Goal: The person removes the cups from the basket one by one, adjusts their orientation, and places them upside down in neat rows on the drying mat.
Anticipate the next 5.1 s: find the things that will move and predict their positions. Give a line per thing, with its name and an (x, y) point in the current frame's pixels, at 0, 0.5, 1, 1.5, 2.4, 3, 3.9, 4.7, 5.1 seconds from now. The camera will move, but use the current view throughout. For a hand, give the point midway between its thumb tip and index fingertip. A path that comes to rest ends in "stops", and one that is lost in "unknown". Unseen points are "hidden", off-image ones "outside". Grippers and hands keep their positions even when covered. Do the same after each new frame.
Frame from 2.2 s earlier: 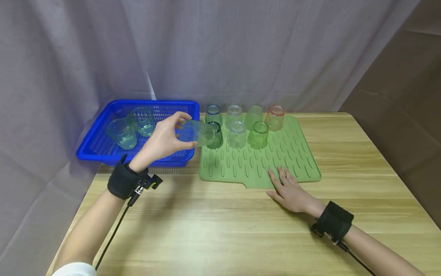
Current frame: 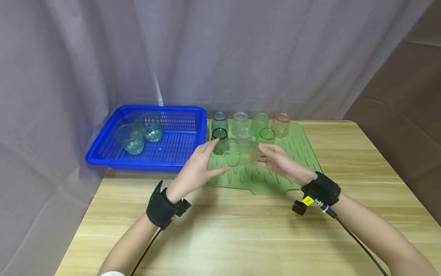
light green glass cup: hidden (271, 150) (292, 143) (305, 135) (300, 136) (292, 140) (287, 142) stops

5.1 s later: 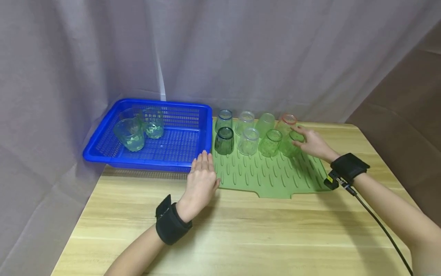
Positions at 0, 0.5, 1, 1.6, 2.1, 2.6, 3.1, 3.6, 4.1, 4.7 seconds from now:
large clear green glass cup: (130, 135) (130, 135) (130, 135) (130, 135) (130, 135) (136, 135) (137, 135) (139, 135) (143, 130) (153, 129)
left hand: (222, 166) (223, 167) (222, 166) (178, 139) (144, 123) (147, 131) (144, 130) (146, 131) (151, 126) (158, 124)
right hand: (298, 135) (302, 144) (293, 182) (290, 190) stops

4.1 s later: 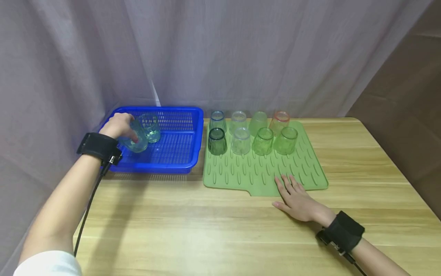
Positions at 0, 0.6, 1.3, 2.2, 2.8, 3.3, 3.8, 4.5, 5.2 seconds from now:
large clear green glass cup: (133, 136) (142, 135) (152, 135) (163, 135) (166, 135) (170, 135) (174, 136) (179, 138) (187, 140)
left hand: (144, 131) (149, 129) (160, 130) (169, 130) (172, 129) (176, 129) (178, 131) (184, 132) (190, 135)

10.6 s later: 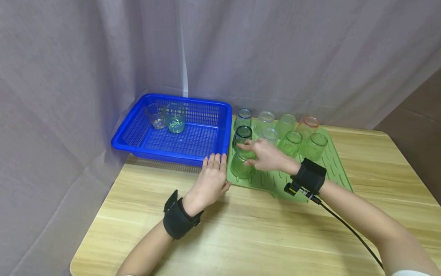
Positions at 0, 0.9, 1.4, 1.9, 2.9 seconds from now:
right hand: (248, 154) (276, 161) (294, 179) (309, 193) unknown

